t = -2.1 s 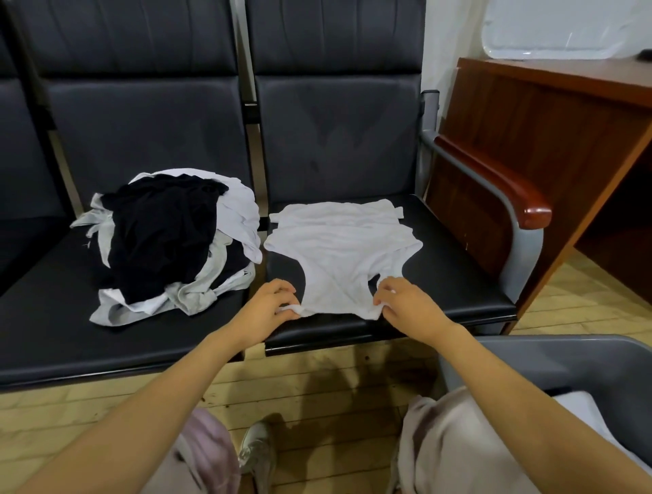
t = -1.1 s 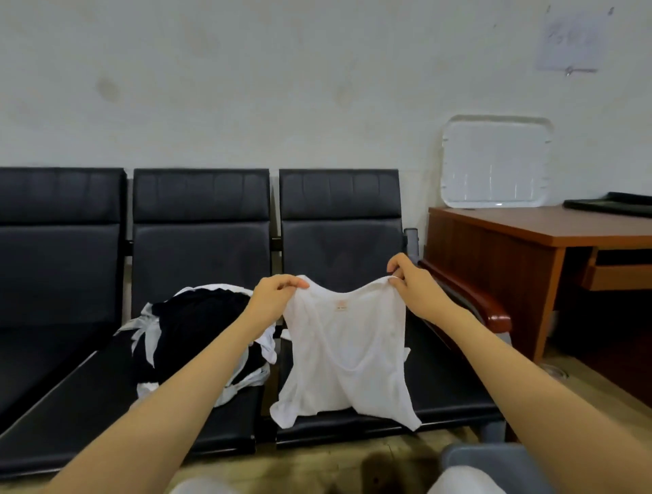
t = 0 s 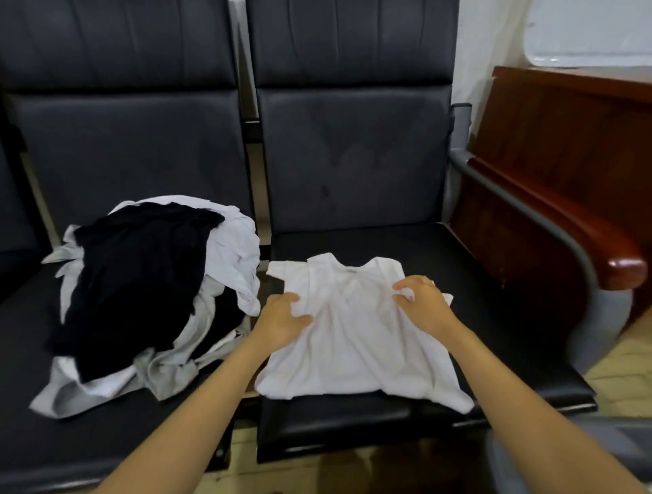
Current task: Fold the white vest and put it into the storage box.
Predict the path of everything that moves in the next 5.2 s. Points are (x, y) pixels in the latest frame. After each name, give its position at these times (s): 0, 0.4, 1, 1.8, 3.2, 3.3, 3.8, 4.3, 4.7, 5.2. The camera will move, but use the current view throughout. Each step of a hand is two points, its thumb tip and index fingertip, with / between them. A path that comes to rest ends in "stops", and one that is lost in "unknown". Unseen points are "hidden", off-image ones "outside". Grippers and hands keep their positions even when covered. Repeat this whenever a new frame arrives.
white vest: (357, 336) (357, 336) (358, 328) (359, 337) (367, 253) (359, 270) (355, 327) (358, 329) (357, 337) (370, 289)
left hand: (312, 316)/(295, 298) (296, 385)/(266, 366) (280, 371)/(276, 351) (267, 337)/(253, 322) (242, 85)/(193, 55) (224, 82)/(146, 55) (224, 122)/(188, 99) (285, 241)/(269, 214) (266, 274)/(252, 252) (212, 139)/(217, 108)
right hand: (396, 294)/(394, 286) (429, 349)/(462, 336) (459, 329)/(467, 327) (461, 333)/(464, 330) (557, 56)/(531, 43) (565, 14)/(553, 10) (514, 123)/(523, 98) (428, 232)/(435, 217) (475, 276)/(482, 255) (503, 119)/(491, 104)

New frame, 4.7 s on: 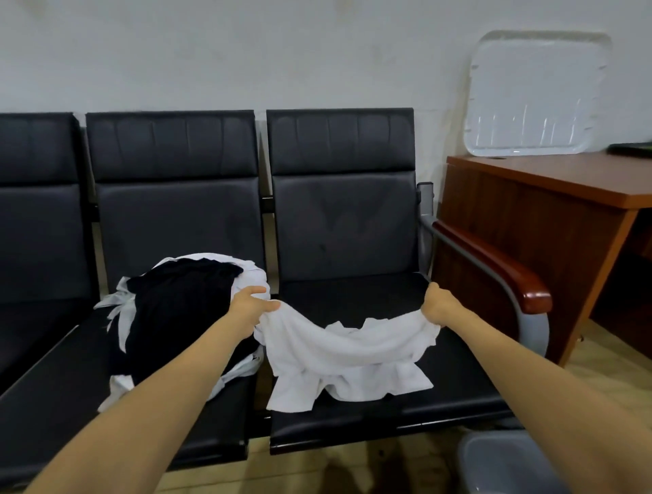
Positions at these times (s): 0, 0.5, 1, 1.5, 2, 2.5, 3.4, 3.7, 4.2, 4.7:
white vest: (346, 354) (351, 310) (357, 276) (353, 323) (354, 349) (361, 313) (351, 231) (358, 347) (363, 364) (359, 365)
left hand: (280, 304)/(269, 290) (253, 217)/(256, 199) (226, 175)/(210, 152) (254, 204)/(244, 184) (264, 249)/(264, 236) (241, 208)/(234, 190) (277, 197)/(278, 189) (289, 355)/(292, 353) (285, 420)/(283, 399) (323, 336)/(319, 342)
right hand: (429, 304)/(435, 291) (420, 204)/(412, 196) (483, 177)/(468, 181) (456, 193)/(457, 193) (448, 250)/(445, 242) (475, 201)/(473, 194) (430, 190)/(427, 185) (449, 345)/(444, 343) (468, 390)/(456, 372) (392, 325)/(395, 331)

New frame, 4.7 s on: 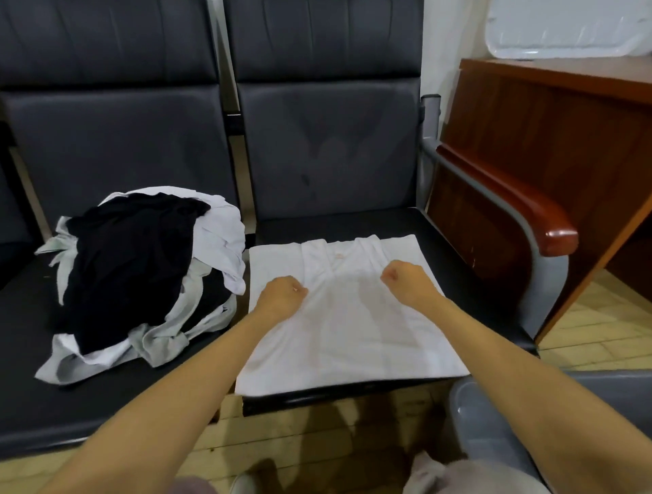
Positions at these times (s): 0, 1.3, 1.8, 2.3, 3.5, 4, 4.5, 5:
left hand: (304, 287)/(300, 292) (310, 251)/(293, 236) (320, 255)/(296, 237) (320, 255)/(296, 238) (322, 256)/(295, 235) (321, 295)/(305, 271) (283, 340)/(273, 307) (269, 369)/(259, 363)
right hand: (386, 273)/(389, 279) (395, 246)/(398, 240) (406, 243)/(400, 229) (373, 254)/(376, 255) (377, 257)/(385, 248) (377, 288)/(388, 271) (345, 303)/(346, 285) (243, 285)/(243, 275)

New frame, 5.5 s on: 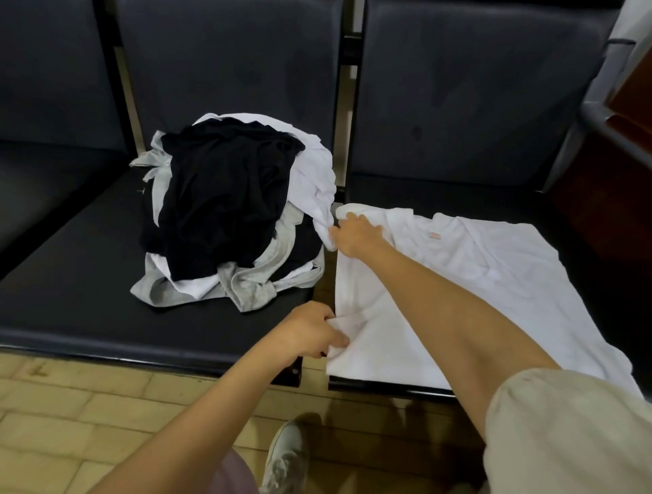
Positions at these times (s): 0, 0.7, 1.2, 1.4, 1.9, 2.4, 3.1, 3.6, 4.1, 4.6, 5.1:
white vest: (469, 295) (484, 304) (489, 303) (489, 303) (470, 295) (459, 297) (462, 308) (495, 330) (455, 302) (451, 319) (451, 319)
left hand: (351, 341)/(342, 335) (488, 345)/(466, 348) (561, 361)/(549, 347) (610, 447)/(593, 393) (589, 350)/(576, 313) (522, 377)/(506, 360) (418, 376)/(430, 359) (439, 339)/(456, 341) (413, 262)/(380, 245) (447, 299)/(437, 270) (427, 318)/(404, 280)
right hand: (335, 231)/(341, 223) (447, 231)/(450, 220) (546, 271)/(550, 254) (550, 259)/(549, 246) (543, 232)/(544, 217) (469, 252)/(462, 249) (533, 411)/(519, 379) (582, 355)/(576, 355) (506, 278)/(521, 258) (461, 292)/(466, 265) (504, 339)/(509, 312)

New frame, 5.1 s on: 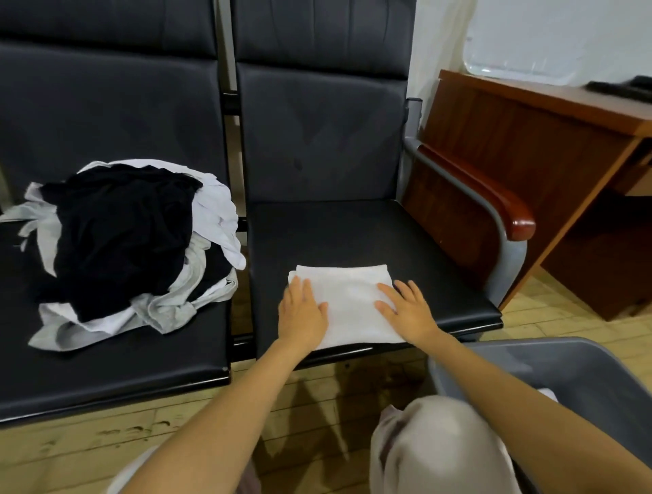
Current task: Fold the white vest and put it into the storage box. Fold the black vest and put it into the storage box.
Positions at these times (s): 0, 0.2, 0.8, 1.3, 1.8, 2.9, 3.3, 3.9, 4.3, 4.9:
white vest: (346, 306) (346, 306) (417, 319) (544, 434) (572, 435) hidden hidden hidden hidden hidden
black vest: (126, 236) (126, 236) (126, 236) (126, 236) (126, 236) (126, 236) (126, 236) (135, 223) (179, 211) (301, 287)
left hand: (325, 299)/(304, 276) (323, 301)/(293, 292) (400, 305)/(397, 285) (564, 397)/(539, 382) (554, 405)/(561, 397) (303, 275)/(297, 256) (136, 259)/(120, 241) (117, 244)/(104, 238) (192, 227)/(182, 225) (380, 300)/(371, 302)
right hand: (379, 301)/(381, 284) (383, 305)/(383, 289) (456, 323)/(455, 307) (588, 448)/(584, 436) (604, 464)/(609, 456) (357, 263)/(344, 239) (203, 242)/(190, 217) (162, 211)/(164, 209) (254, 168)/(258, 181) (394, 277)/(401, 279)

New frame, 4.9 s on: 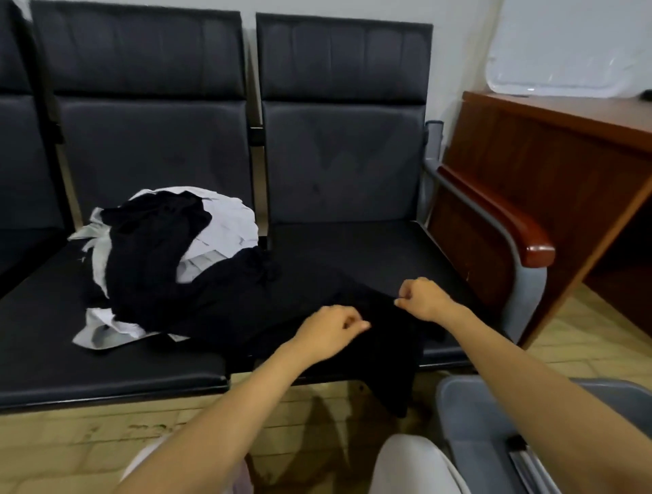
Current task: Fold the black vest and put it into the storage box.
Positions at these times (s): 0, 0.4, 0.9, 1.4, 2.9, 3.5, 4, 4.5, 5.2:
black vest: (301, 306) (298, 318) (336, 320) (342, 335) (352, 342) (351, 293) (356, 312) stops
left hand: (370, 323)/(364, 324) (341, 343)/(331, 313) (319, 313)/(304, 294) (306, 311)/(309, 293) (269, 255)/(275, 253) (294, 196)/(297, 186) (330, 270)/(320, 256) (304, 292)/(275, 283) (302, 299)/(301, 288)
right hand: (395, 301)/(404, 303) (323, 295)/(317, 286) (363, 287)/(379, 292) (366, 283)/(377, 291) (410, 210)/(409, 212) (388, 191)/(385, 188) (367, 263)/(375, 253) (363, 264)/(368, 245) (353, 288)/(356, 274)

